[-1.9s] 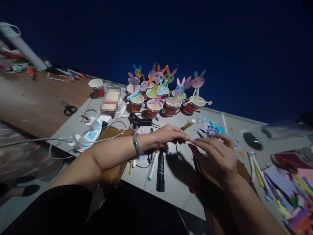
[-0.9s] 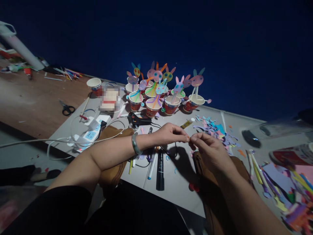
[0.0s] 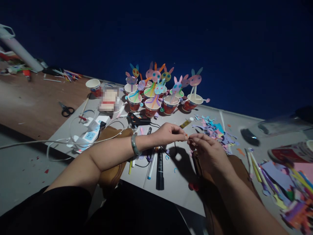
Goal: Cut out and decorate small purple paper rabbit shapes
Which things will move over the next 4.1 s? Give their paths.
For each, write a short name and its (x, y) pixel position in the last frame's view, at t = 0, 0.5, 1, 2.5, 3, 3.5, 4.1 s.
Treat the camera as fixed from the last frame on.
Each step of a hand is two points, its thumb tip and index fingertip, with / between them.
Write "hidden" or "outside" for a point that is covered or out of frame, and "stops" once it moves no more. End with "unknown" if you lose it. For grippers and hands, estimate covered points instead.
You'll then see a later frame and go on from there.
large black-handled scissors: hidden hidden hidden (209, 142) (216, 147) (213, 149) (208, 153)
right hand: (191, 137)/(190, 138) (192, 134)/(191, 140) (188, 136)/(189, 140) (209, 136)/(215, 139) (219, 151)/(225, 153) unknown

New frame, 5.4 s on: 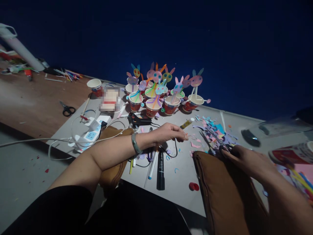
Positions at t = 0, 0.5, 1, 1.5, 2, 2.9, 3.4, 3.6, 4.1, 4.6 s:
yellow glue stick: (187, 123) (187, 123) (193, 123) (184, 139) (185, 134) (185, 132) (184, 133) (189, 131) stops
left hand: (191, 138)/(184, 139) (168, 142)/(167, 144) (165, 144)/(164, 147) stops
right hand: (220, 150)/(231, 157) (202, 134)/(205, 129) (189, 122)/(187, 125) (183, 143)/(180, 138) (184, 139)/(183, 137) (179, 134)/(181, 134) (179, 137)/(181, 136) (182, 134)/(184, 134) stops

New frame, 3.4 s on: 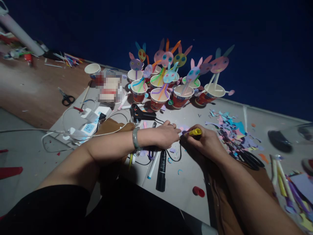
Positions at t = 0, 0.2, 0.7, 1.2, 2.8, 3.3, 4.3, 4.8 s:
yellow glue stick: (194, 133) (201, 131) (202, 131) (201, 132) (206, 126) stops
left hand: (169, 142)/(170, 144) (169, 141)/(169, 144) (169, 141)/(169, 144) (169, 141)/(169, 144) (183, 132)/(182, 133) (187, 134)/(184, 135) (178, 137)/(178, 139) (177, 148)/(178, 139)
right hand: (187, 135)/(189, 134) (191, 132)/(194, 133) (192, 132)/(195, 134) (190, 133)/(193, 133) (203, 128)/(205, 126) (188, 133)/(189, 134) (190, 131)/(193, 136) (185, 132)/(188, 137)

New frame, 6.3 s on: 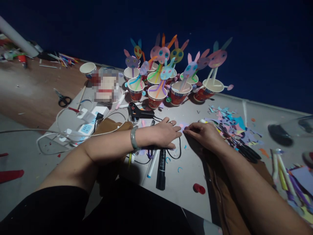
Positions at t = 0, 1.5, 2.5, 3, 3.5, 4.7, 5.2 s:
yellow glue stick: (202, 121) (202, 121) (210, 126) (208, 128) stops
left hand: (174, 146)/(177, 137) (175, 136)/(176, 132) (175, 140)/(174, 135) (173, 127)/(171, 127) (169, 122)/(171, 123) (163, 73)/(168, 74) (166, 77)/(171, 77)
right hand: (185, 129)/(187, 132) (193, 135)/(185, 132) (202, 124)/(200, 124) (278, 108)/(269, 120) unknown

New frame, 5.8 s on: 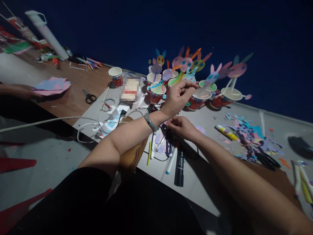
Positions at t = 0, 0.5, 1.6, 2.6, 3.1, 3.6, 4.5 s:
pink paper ear cutout: (168, 124) (207, 118) (207, 120) (204, 109) (201, 101) (202, 102) (207, 120)
left hand: (194, 86)/(197, 88) (213, 117)/(206, 118) (213, 115)/(206, 120) (212, 109)/(201, 112) (206, 102)/(199, 102) (210, 101)/(200, 103) (206, 121)/(206, 119)
right hand: (165, 123)/(167, 126) (207, 116)/(209, 120) (210, 121)/(204, 126) (198, 126)/(198, 129) (172, 130)/(171, 130) (172, 129)/(173, 132) (211, 123)/(215, 121)

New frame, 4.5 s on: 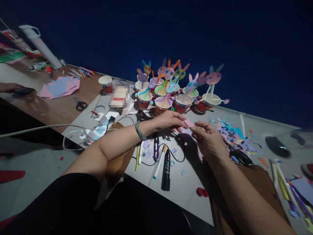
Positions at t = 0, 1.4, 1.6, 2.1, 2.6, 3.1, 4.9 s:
pink paper ear cutout: (188, 123) (183, 107) (183, 106) (182, 107) (182, 110) hidden hidden
purple paper ear cutout: hidden hidden hidden (147, 139) (153, 133) (172, 137) (197, 126)
left hand: (187, 125)/(188, 123) (183, 106)/(182, 107) (183, 105)/(181, 106) (182, 106)/(180, 106) (181, 110)/(182, 109) (151, 135)/(153, 134) (181, 139)/(177, 138)
right hand: (191, 126)/(195, 124) (151, 140)/(149, 137) (151, 140)/(150, 140) (151, 140)/(155, 140) (153, 134)/(157, 137) (172, 136)/(173, 142) (200, 125)/(202, 129)

